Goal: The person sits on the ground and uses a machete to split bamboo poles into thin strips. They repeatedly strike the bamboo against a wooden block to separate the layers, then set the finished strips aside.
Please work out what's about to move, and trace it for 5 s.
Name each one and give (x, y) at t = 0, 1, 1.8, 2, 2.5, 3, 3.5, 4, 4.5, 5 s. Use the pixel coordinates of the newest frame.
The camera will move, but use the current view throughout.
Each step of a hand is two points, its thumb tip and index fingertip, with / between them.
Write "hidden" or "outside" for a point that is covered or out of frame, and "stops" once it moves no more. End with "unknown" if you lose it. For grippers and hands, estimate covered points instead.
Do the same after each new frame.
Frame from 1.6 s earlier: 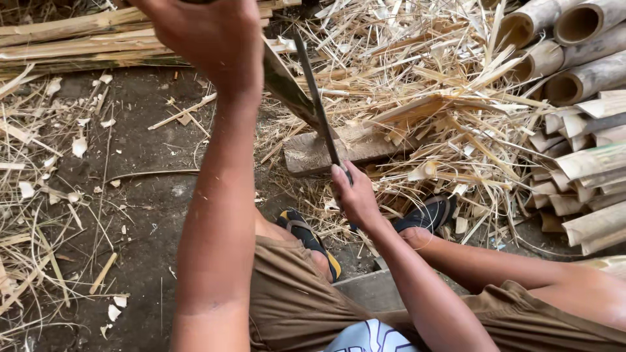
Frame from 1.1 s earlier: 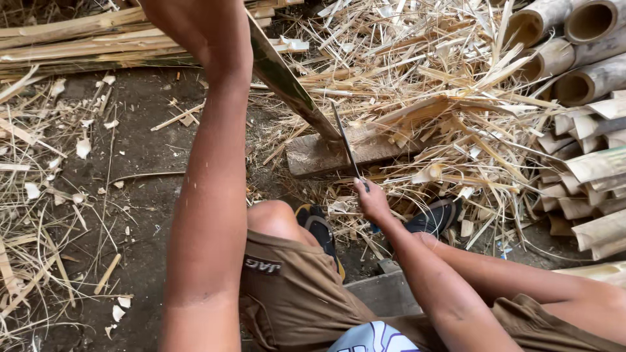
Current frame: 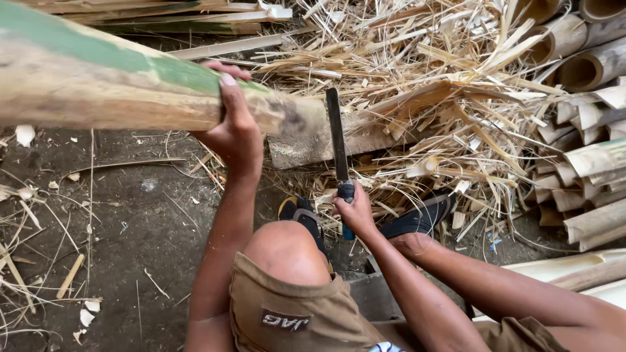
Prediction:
machete: (340, 156) (351, 95) (417, 83) (338, 141) (336, 131) (372, 109) (333, 147) (326, 158) (330, 161) (387, 133)
split bamboo piece with green skin: (171, 93) (175, 143) (175, 139) (173, 141) (177, 132) (183, 145) (181, 190) (260, 186) (256, 194) (114, 118)
left hand: (237, 84)/(214, 67) (274, 124)/(262, 113) (275, 123)/(261, 108) (276, 123)/(261, 106) (275, 122)/(259, 104) (275, 126)/(256, 105) (228, 173)/(214, 158) (276, 185)/(278, 189) (307, 167)/(295, 132) (119, 104)/(54, 66)
right hand: (337, 199)/(342, 188) (348, 158)/(356, 155) (355, 147)/(361, 152) (345, 178)/(349, 173) (343, 169)/(348, 166) (348, 161)/(357, 159) (339, 194)/(342, 191) (321, 194)/(321, 195) (327, 196)/(331, 197) (384, 173)/(388, 173)

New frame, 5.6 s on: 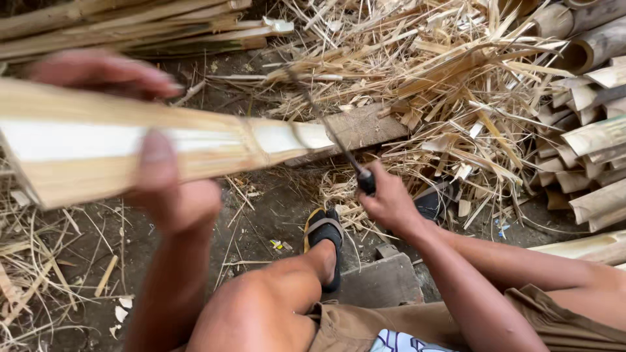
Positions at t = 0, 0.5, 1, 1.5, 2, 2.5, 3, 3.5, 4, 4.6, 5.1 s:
machete: (335, 139) (279, 179) (299, 160) (279, 180) (252, 155) (285, 155) (318, 146) (318, 139) (242, 133) (329, 149) (298, 148)
split bamboo piece with green skin: (176, 144) (226, 198) (229, 191) (227, 202) (223, 188) (225, 178) (189, 139) (211, 142) (200, 134) (200, 170) (220, 185)
left hand: (171, 134)/(99, 103) (179, 201)/(125, 205) (170, 207)/(100, 211) (174, 204)/(103, 204) (180, 193)/(109, 189) (167, 151)/(103, 146) (104, 127)/(29, 108) (162, 138)/(76, 104) (167, 161)/(122, 147) (144, 178)/(101, 125) (164, 208)/(112, 181)
right hand: (362, 192)/(368, 180) (324, 237)/(329, 219) (326, 226)/(331, 212) (325, 235)/(330, 223) (327, 225)/(329, 206) (323, 223)/(326, 209) (333, 193)/(336, 189) (330, 185)/(335, 179) (321, 199)/(320, 184) (340, 190)/(347, 184) (324, 213)/(325, 199)

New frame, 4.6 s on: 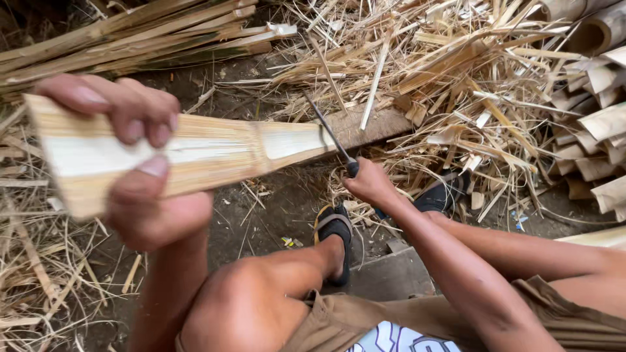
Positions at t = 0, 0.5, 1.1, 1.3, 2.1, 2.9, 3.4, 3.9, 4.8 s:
machete: (335, 139) (300, 137) (269, 145) (311, 140) (331, 140) (339, 140) (336, 144) (352, 134) (361, 130)
split bamboo piece with green skin: (196, 153) (217, 167) (202, 165) (193, 166) (192, 166) (162, 148) (164, 163) (176, 170) (167, 178)
left hand: (144, 159)/(101, 110) (164, 189)/(115, 163) (143, 189)/(107, 184) (138, 186)/(106, 186) (119, 198)/(111, 210) (49, 165)/(91, 105) (31, 182)/(70, 131) (68, 191)/(120, 162) (31, 206)/(89, 182)
right hand: (346, 179)/(354, 173) (329, 200)/(329, 187) (320, 195)/(322, 179) (327, 187)/(332, 182) (349, 176)/(351, 174) (351, 167)/(359, 180) (347, 170)/(356, 187) (364, 158)/(372, 180) (373, 156)/(376, 166)

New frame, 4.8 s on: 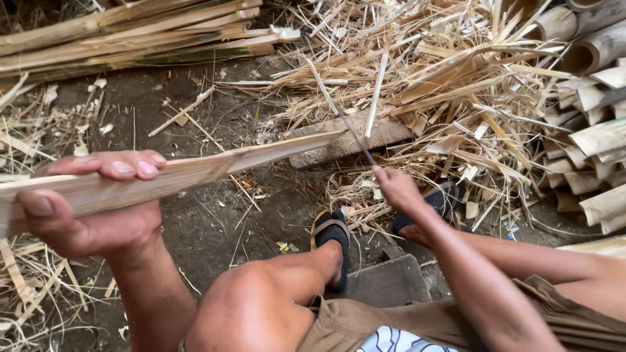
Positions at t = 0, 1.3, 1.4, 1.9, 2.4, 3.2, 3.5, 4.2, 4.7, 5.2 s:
machete: (358, 142) (320, 140) (319, 146) (344, 145) (348, 148) (343, 138) (353, 145) (357, 144) (340, 132) (337, 136)
split bamboo piece with green skin: (176, 176) (210, 122) (206, 126) (199, 82) (189, 93) (206, 64) (229, 48) (213, 89) (192, 113) (193, 110)
left hand: (40, 197)/(99, 176) (249, 120)/(160, 88) (241, 124)/(151, 86) (174, 90)/(99, 13) (187, 110)/(111, 39) (143, 15)/outside outside (275, 90)/(253, 70) (258, 105)/(237, 92) (262, 106)/(237, 92)
right hand: (369, 167)/(371, 177) (349, 195)/(355, 215) (352, 200)/(358, 216) (361, 171)/(369, 193) (361, 174)/(368, 194) (352, 164)/(355, 182) (365, 169)/(366, 187) (358, 183)/(363, 174) (343, 169)/(350, 160) (347, 173)/(349, 169)

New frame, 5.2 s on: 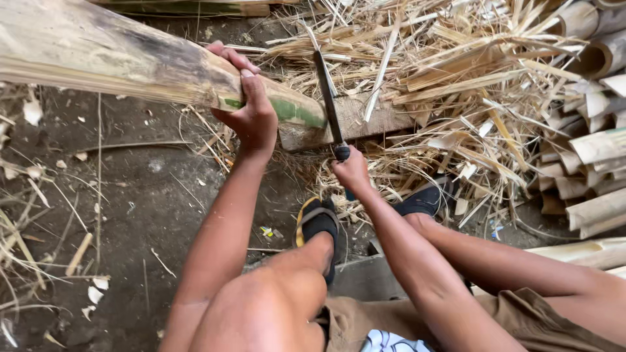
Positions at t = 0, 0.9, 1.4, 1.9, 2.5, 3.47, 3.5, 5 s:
machete: (333, 119) (380, 60) (335, 94) (339, 128) (334, 119) (455, 49) (430, 60) (356, 130)
split bamboo piece with green skin: (174, 70) (166, 81) (169, 87) (171, 76) (178, 77) (182, 73) (179, 73) (282, 25)
left hand: (257, 77)/(229, 55) (253, 81)/(228, 62) (250, 84)/(223, 62) (265, 79)/(234, 55) (264, 86)/(238, 62) (279, 81)/(250, 56) (281, 80)/(252, 55) (306, 43)/(310, 34)
right hand: (338, 161)/(340, 155) (363, 113)/(371, 112) (347, 152)/(350, 147) (343, 166)/(345, 160) (342, 162)/(344, 156) (363, 128)/(369, 130) (356, 133)/(361, 134) (381, 162)/(393, 117)

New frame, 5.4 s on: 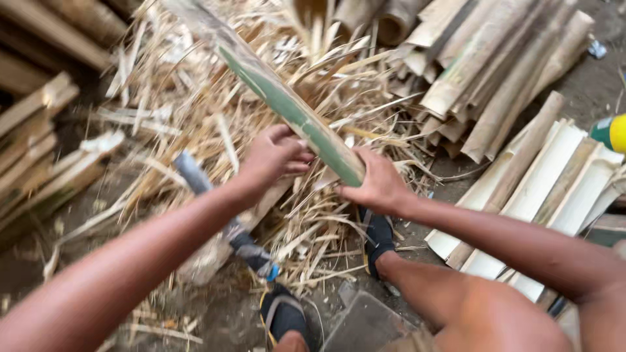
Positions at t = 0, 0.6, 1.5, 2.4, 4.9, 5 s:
split bamboo piece with green skin: (266, 86) (480, 26) (564, 24) stops
bunch of bamboo shavings: (298, 93) (298, 93) (382, 72) outside hidden outside
left hand: (301, 140)/(306, 133) (399, 82)/(403, 64) (375, 86)/(346, 46) outside unknown
right hand: (341, 188)/(349, 156) (410, 79)/(451, 62) (404, 99)/(432, 98) outside unknown

